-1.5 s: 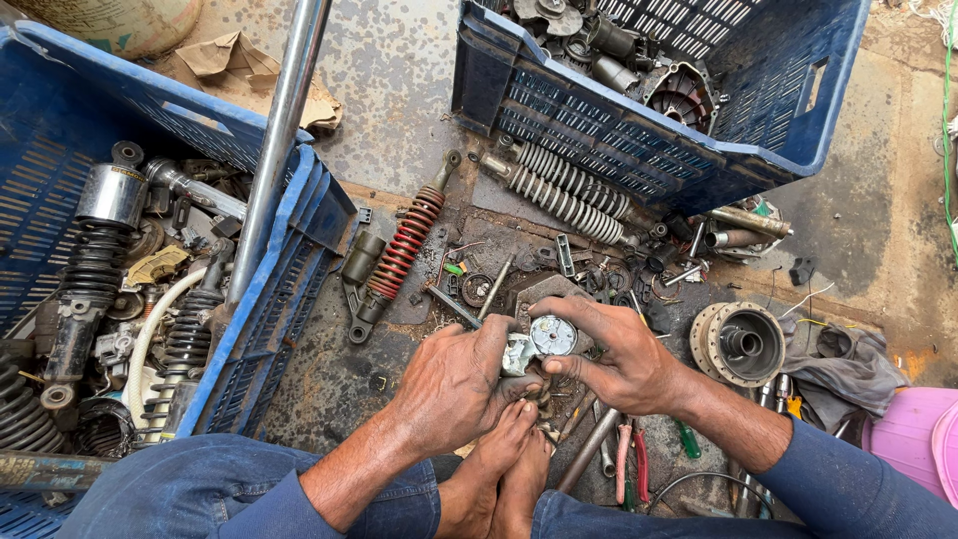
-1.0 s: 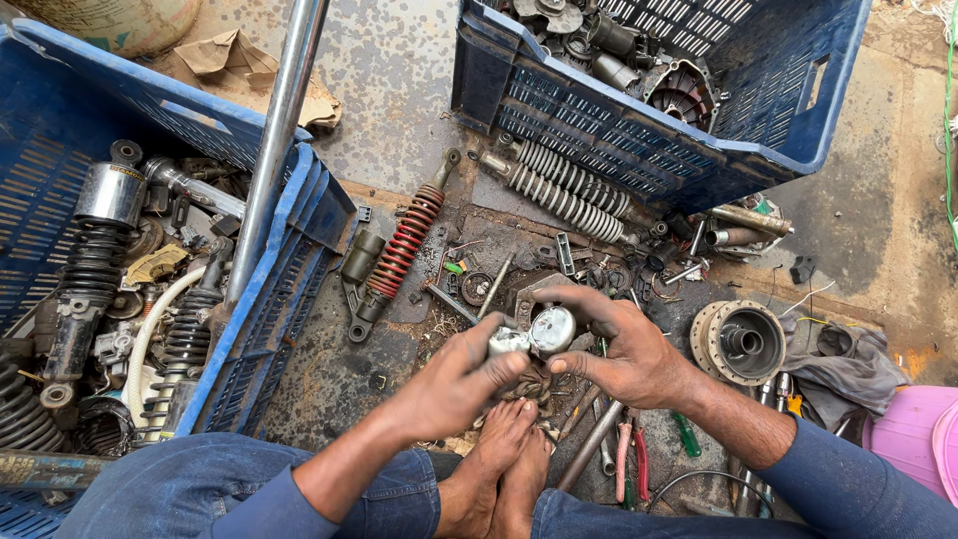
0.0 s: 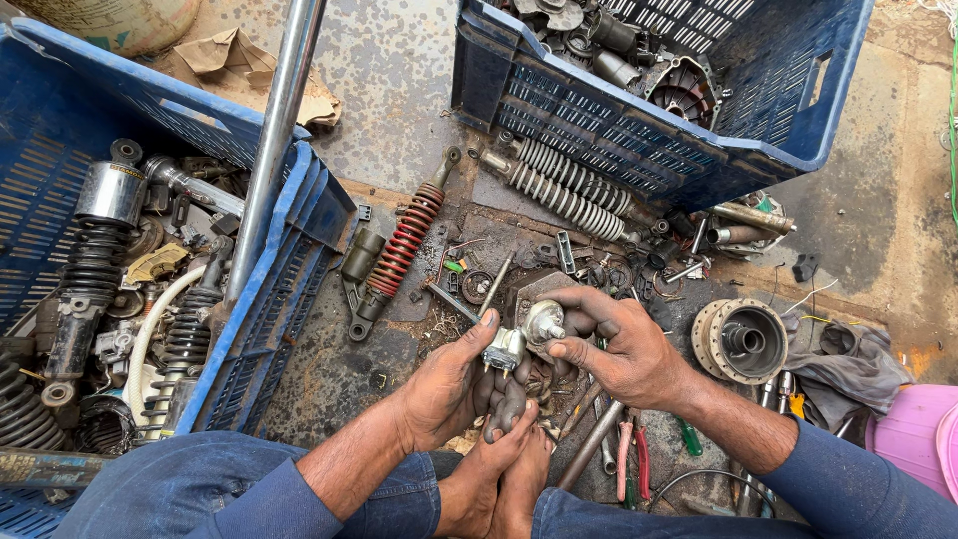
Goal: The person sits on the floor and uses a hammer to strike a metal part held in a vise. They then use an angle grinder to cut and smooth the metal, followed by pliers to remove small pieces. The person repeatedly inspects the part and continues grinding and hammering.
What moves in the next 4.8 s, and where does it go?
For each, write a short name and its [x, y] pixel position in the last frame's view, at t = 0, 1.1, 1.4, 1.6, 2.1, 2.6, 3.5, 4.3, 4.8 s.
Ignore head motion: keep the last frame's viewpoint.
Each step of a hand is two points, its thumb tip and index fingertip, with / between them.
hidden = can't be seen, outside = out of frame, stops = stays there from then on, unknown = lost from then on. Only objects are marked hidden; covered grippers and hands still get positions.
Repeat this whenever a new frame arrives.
left hand: [484, 313]/[525, 372] [538, 380]/[519, 320] [539, 381]/[518, 325] [538, 381]/[518, 328] [529, 379]/[519, 316] [527, 369]/[515, 316] [496, 320]/[542, 362] [530, 351]/[521, 324] [535, 369]/[516, 306]
right hand: [553, 349]/[541, 304] [551, 357]/[537, 289] [550, 362]/[537, 297] [550, 366]/[540, 303] [551, 379]/[538, 313] [550, 379]/[532, 316] [559, 346]/[550, 292] [562, 340]/[553, 288] [556, 370]/[542, 307]

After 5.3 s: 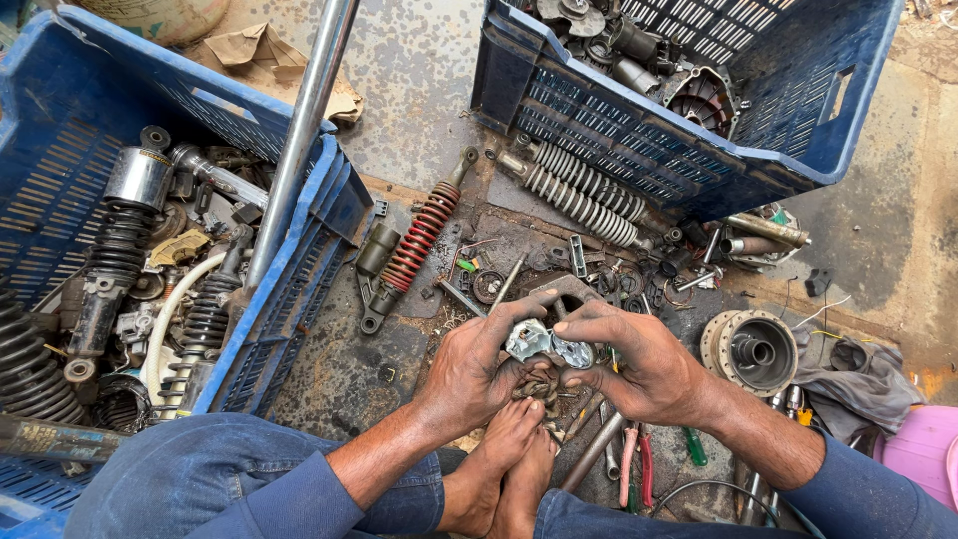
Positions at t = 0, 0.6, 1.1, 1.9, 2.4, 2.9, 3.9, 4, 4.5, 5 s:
small silver metal part with round cap: [548, 343] [550, 339] [542, 348] [535, 339] [533, 334] [535, 336] [532, 326] [532, 326] [540, 333] [538, 337]
left hand: [552, 368]/[544, 304] [554, 367]/[548, 303] [547, 362]/[539, 309] [534, 371]/[536, 313] [537, 362]/[533, 311] [527, 363]/[532, 311] [548, 359]/[533, 303] [551, 361]/[531, 306] [514, 319]/[541, 298] [513, 326]/[544, 305]
right hand: [567, 387]/[560, 331] [568, 383]/[563, 320] [558, 397]/[557, 342] [549, 353]/[554, 331] [548, 352]/[554, 333] [555, 351]/[558, 322] [555, 337]/[562, 324] [556, 336]/[562, 323] [565, 331]/[564, 312] [566, 332]/[561, 316]

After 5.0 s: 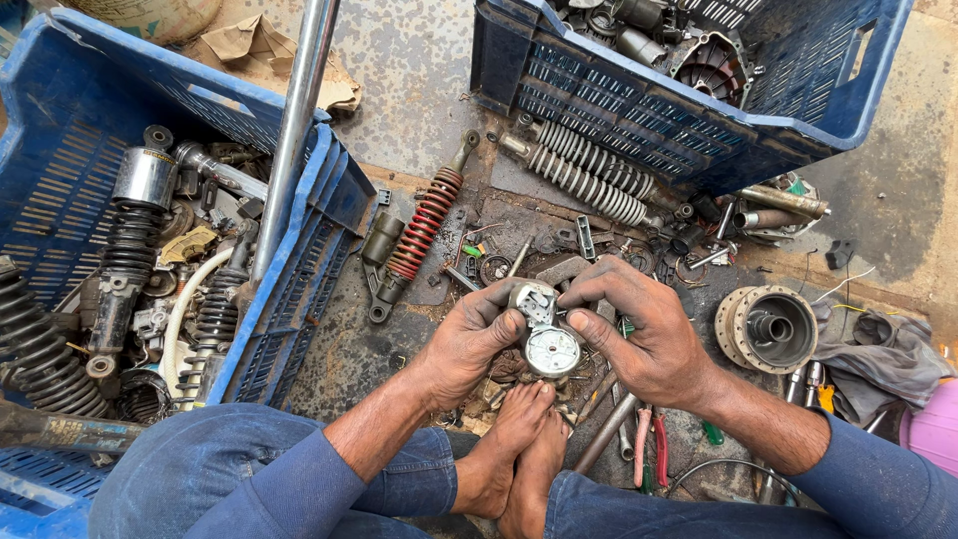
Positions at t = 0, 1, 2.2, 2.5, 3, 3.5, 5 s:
small silver metal part with round cap: [543, 328] [552, 316] [544, 293] [545, 297] [541, 328] [552, 312] [587, 327]
left hand: [517, 317]/[551, 294] [545, 348]/[531, 295] [509, 286]/[526, 320] [516, 293]/[528, 320] [538, 332]/[511, 321] [554, 311]/[524, 298] [578, 325]/[569, 326]
right hand: [570, 322]/[566, 305] [596, 297]/[572, 286] [580, 300]/[565, 276] [581, 301]/[563, 275] [641, 361]/[639, 341] [604, 391]/[602, 377] [627, 477]/[628, 438]

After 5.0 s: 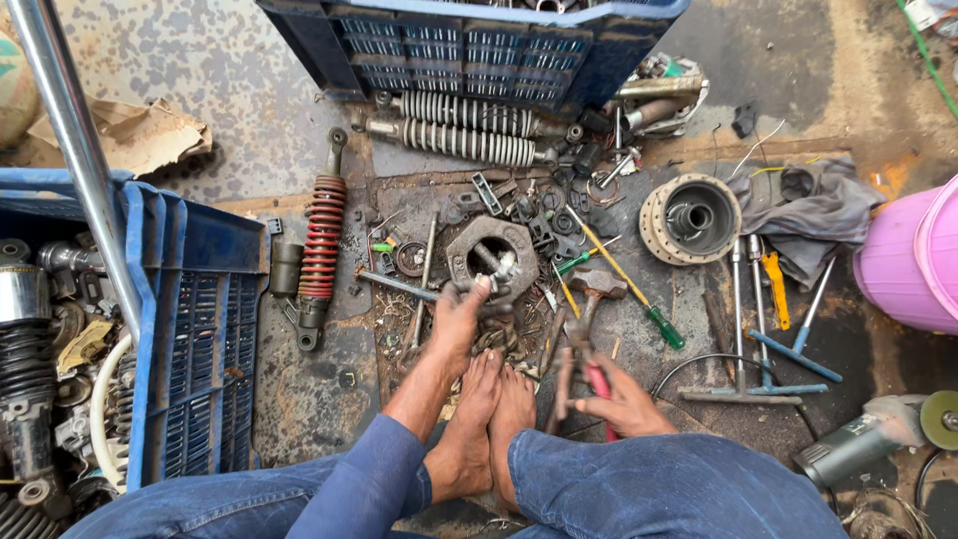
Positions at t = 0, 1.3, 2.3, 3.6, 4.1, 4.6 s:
small silver metal part with round cap: [495, 275] [515, 303] [509, 304] [502, 293] [513, 280] [503, 271]
pliers with red and pink handles: [581, 364] [552, 348] [549, 352] [539, 354] [528, 351] [487, 331]
left hand: [483, 278]/[481, 281] [529, 310]/[527, 298] [520, 322]/[499, 302] [503, 312]/[500, 282] [495, 324]/[477, 304] [496, 383]/[457, 331]
right hand: [581, 402]/[576, 365] [538, 362]/[559, 330] [538, 369]/[544, 328] [550, 379]/[517, 355] [516, 365]/[509, 351] [473, 358]/[464, 336]

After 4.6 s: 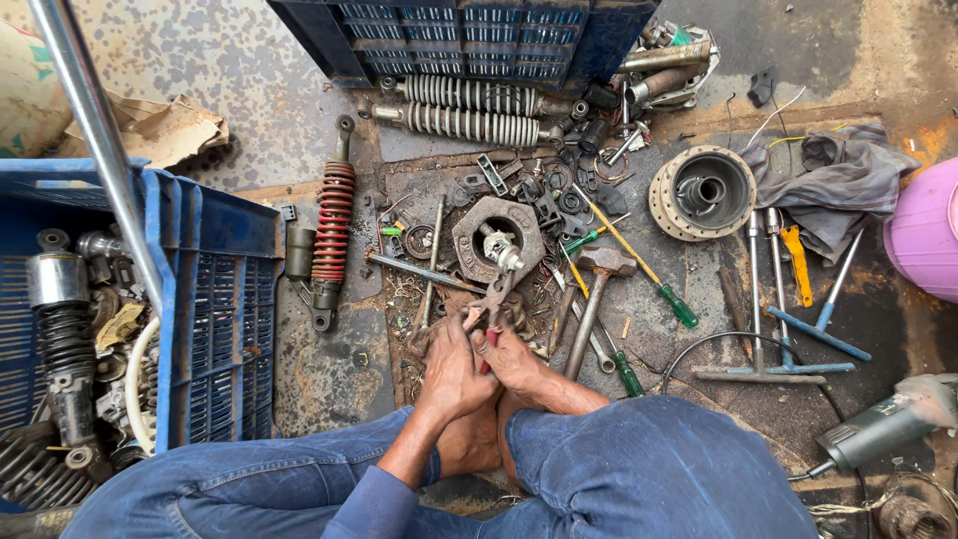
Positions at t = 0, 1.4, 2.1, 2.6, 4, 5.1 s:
pliers with red and pink handles: [488, 310] [461, 290] [454, 287] [456, 282] [469, 285] [471, 284]
angle grinder with green disc: [895, 419] [895, 419] [895, 419] [895, 419] [711, 295] [696, 289]
left hand: [495, 360]/[458, 309] [446, 330]/[431, 292] [441, 327]/[425, 281] [475, 327]/[466, 297] [458, 308]/[442, 281] [460, 324]/[440, 285]
right hand: [472, 334]/[466, 315] [552, 351]/[557, 327] [591, 358]/[599, 336] [735, 395]/[778, 386] [682, 311]/[712, 286] [738, 301]/[665, 271]

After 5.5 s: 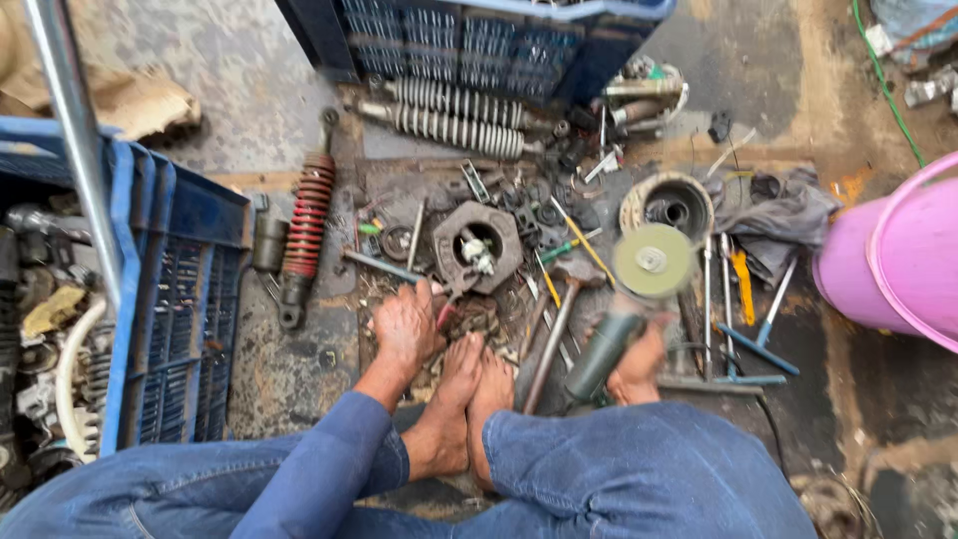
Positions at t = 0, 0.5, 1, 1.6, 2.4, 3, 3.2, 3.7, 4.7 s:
angle grinder with green disc: [629, 311] [585, 307] [568, 291] [569, 286] [572, 286] [573, 285] [572, 284] [576, 286] [571, 277]
right hand: [675, 316]/[613, 311] [562, 327]/[579, 294] [538, 308]/[568, 254] [540, 307]/[571, 259] [539, 306]/[573, 252] [541, 310]/[564, 259] [539, 311]/[563, 258] [545, 314]/[573, 264] [538, 304]/[570, 251]

